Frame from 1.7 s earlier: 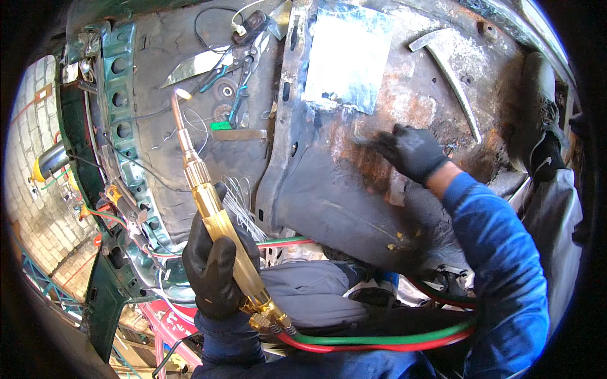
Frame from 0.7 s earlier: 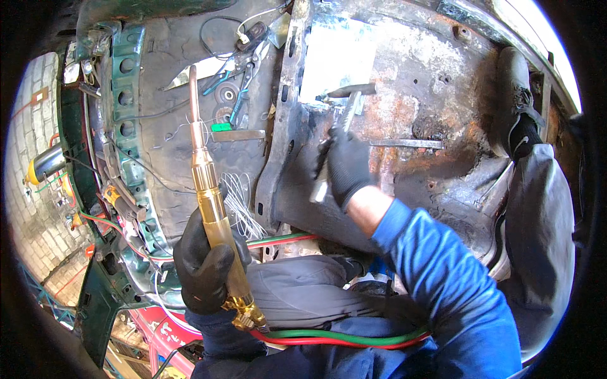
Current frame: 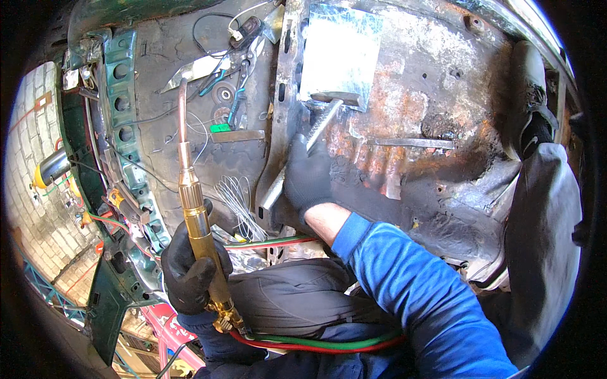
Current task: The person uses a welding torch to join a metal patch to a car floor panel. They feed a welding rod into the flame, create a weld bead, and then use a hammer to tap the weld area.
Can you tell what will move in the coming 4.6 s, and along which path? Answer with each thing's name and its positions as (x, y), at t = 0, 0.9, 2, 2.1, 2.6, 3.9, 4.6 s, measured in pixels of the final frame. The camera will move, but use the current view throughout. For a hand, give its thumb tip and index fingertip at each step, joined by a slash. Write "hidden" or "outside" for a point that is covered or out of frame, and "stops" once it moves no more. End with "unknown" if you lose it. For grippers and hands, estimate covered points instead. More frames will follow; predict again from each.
brass welding torch with hoses: (198, 227) (196, 225) (222, 277) (222, 277) (206, 274) (194, 220) (193, 218)
steel hammer: (315, 135) (340, 119) (460, 225) (460, 225) (451, 100) (347, 114) (348, 117)
left hand: (206, 259)/(201, 209) (205, 248)/(200, 198) (183, 272)/(200, 239) (188, 276)/(204, 240) (201, 277)/(202, 235) (190, 220)/(197, 197) (190, 216)/(194, 194)
right hand: (298, 137)/(296, 151) (336, 118)/(333, 131) (342, 253)/(352, 216) (367, 221)/(376, 192) (440, 118)/(452, 108) (363, 121)/(356, 109) (363, 122)/(355, 110)

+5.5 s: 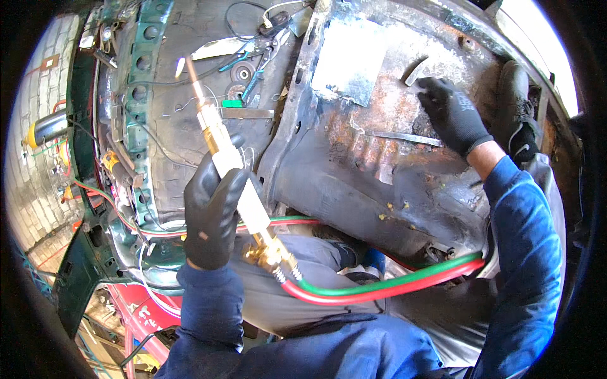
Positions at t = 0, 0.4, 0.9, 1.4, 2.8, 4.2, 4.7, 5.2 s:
brass welding torch with hoses: (230, 171) (244, 198) (276, 217) (306, 247) (244, 310) (374, 156) (361, 154) (358, 153)
steel hammer: (424, 87) (441, 96) stops
coil of welding wire: (234, 179) (234, 179) (234, 179) (244, 163) (159, 212) (294, 128) stops
left hand: (237, 169)/(235, 143) (257, 176)/(260, 164) (234, 221)/(254, 191) (254, 179)/(230, 171) (180, 227)/(179, 206) (282, 145)/(286, 147) (287, 142)/(291, 147) (287, 145)/(291, 149)
right hand: (421, 99)/(421, 90) (328, 297)/(322, 252) (350, 303)/(353, 259) (367, 322)/(356, 319) (338, 362)/(315, 369) (393, 188)/(381, 196) (378, 188)/(368, 196) (375, 187)/(364, 193)

